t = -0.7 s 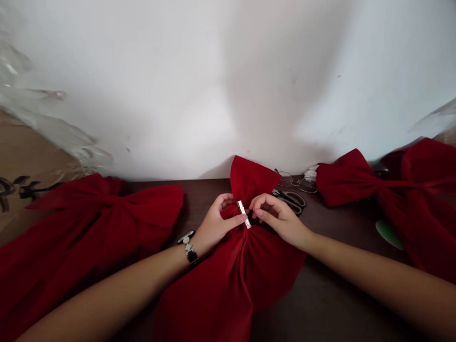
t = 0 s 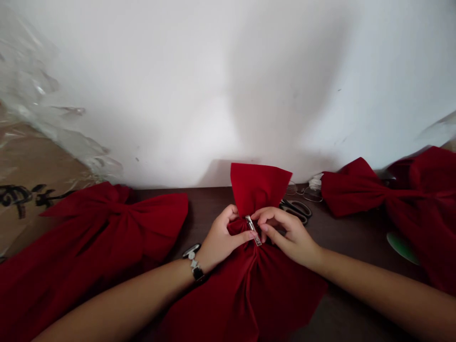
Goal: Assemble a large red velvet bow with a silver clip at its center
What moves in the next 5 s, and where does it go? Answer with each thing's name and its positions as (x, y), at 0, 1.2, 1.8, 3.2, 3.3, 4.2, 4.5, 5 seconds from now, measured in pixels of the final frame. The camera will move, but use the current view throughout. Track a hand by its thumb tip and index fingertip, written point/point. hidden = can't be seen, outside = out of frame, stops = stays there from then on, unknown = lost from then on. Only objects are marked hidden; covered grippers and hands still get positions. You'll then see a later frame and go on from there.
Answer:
left hand: (257, 232)/(248, 216) (242, 213)/(236, 211) (238, 212)/(233, 210) (236, 210)/(230, 208) (236, 211)/(230, 208) (237, 214)/(229, 206) (236, 215)/(233, 212) (239, 211)/(240, 220)
right hand: (263, 224)/(261, 228) (257, 238)/(254, 244) (258, 233)/(256, 239) stops

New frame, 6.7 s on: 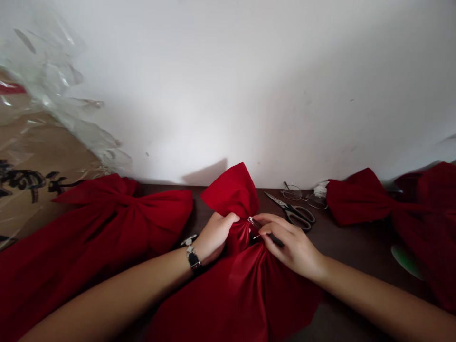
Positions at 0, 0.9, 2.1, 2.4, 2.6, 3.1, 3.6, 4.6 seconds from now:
large red velvet bow: (249, 243) (251, 240) (257, 249) (255, 242) (252, 239) (254, 235) (255, 233) (256, 238)
silver hair clip: (252, 223) (258, 224) (267, 223) (260, 216) (256, 210) (258, 212) (257, 210) (259, 216)
sewing needle with thread: (257, 237) hidden (264, 227) (262, 219) (260, 214) (255, 222) (260, 216) (262, 220)
left hand: (241, 218)/(242, 223) (250, 218)/(248, 213) (255, 224)/(256, 230) (258, 222)/(255, 222) (254, 215)/(254, 215) (250, 211)/(251, 218) (250, 210)/(253, 221) (256, 220)/(255, 222)
right hand: (266, 236)/(262, 238) (296, 220)/(299, 225) (276, 237)/(273, 236) (271, 226)/(269, 225) (267, 220)/(267, 219) (264, 222)/(262, 225) (267, 217)/(265, 219) (268, 224)/(268, 229)

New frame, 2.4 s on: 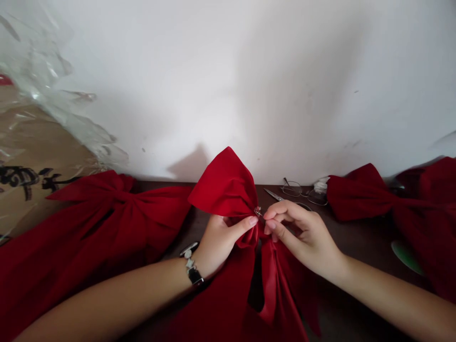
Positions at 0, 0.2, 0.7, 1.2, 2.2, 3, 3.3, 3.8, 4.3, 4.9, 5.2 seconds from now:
large red velvet bow: (254, 239) (251, 235) (253, 232) (254, 230) (255, 235) (257, 235) (257, 236) (255, 235) (250, 232) (250, 227) (250, 226)
left hand: (257, 219)/(254, 219) (253, 212)/(253, 212) (249, 208)/(250, 215) (248, 206)/(252, 217) (255, 217)/(254, 218) (254, 218)/(254, 220) (254, 219)/(255, 221) (254, 212)/(249, 223) (249, 207)/(247, 206) (241, 189)/(225, 203) (235, 193)/(227, 199)
right hand: (270, 222)/(268, 222) (266, 216)/(266, 216) (264, 219)/(261, 221) (267, 214)/(264, 216) (267, 220)/(267, 226) (270, 223)/(269, 231) (271, 223)/(268, 230) (267, 221)/(264, 224) (267, 225)/(256, 225) (265, 216)/(260, 220) (266, 217)/(259, 220)

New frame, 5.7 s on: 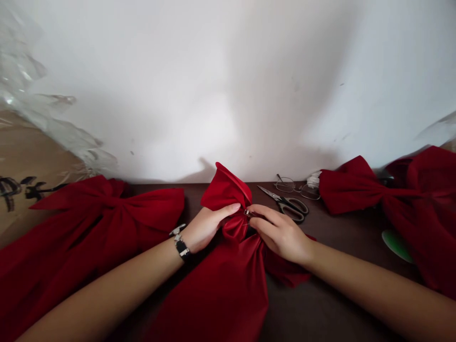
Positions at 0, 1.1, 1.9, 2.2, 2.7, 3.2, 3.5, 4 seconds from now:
large red velvet bow: (241, 234) (245, 236) (248, 239) stops
sewing needle with thread: hidden (249, 226) (254, 220) (252, 219) (249, 227) (254, 217) (253, 216) hidden
left hand: (241, 204)/(243, 200) (242, 215)/(241, 234) (250, 222)/(246, 220) (248, 217)/(248, 215) (247, 221)/(247, 217) (247, 218)/(246, 225) (248, 219)/(246, 223) (243, 218)/(244, 225)
right hand: (259, 224)/(249, 224) (260, 225)/(254, 228) (263, 223)/(259, 227) (263, 226)/(259, 230) (260, 234)/(254, 235) (263, 221)/(260, 225) (261, 221)/(259, 225) (262, 223)/(262, 231)

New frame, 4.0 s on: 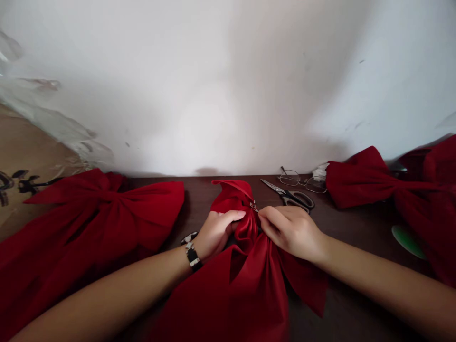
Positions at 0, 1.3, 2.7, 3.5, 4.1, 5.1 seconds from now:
left hand: (245, 212)/(246, 220) (242, 212)/(243, 219) (243, 214)/(242, 220) (243, 213)/(240, 218) (240, 206)/(239, 204) (237, 201)/(236, 203)
right hand: (265, 217)/(265, 226) (266, 217)/(267, 227) (264, 218)/(267, 227) (262, 229)/(257, 225) (260, 221)/(249, 203) (259, 219)/(249, 206)

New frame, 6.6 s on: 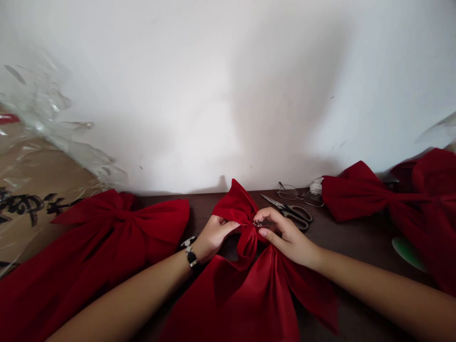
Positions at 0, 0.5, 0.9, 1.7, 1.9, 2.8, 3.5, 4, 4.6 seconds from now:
left hand: (242, 221)/(244, 216) (241, 225)/(240, 215) (243, 226)/(243, 220) (239, 225)/(239, 229) (238, 225)/(238, 228) (241, 226)/(244, 226) (243, 223)/(243, 222) (240, 220)/(238, 221) (240, 220)/(238, 219)
right hand: (261, 228)/(257, 224) (261, 230)/(256, 224) (261, 230)/(257, 225) (262, 224)/(258, 220) (262, 225)/(257, 219) (265, 229)/(256, 220) (264, 230)/(256, 220) (262, 235)/(253, 224) (263, 239)/(252, 224)

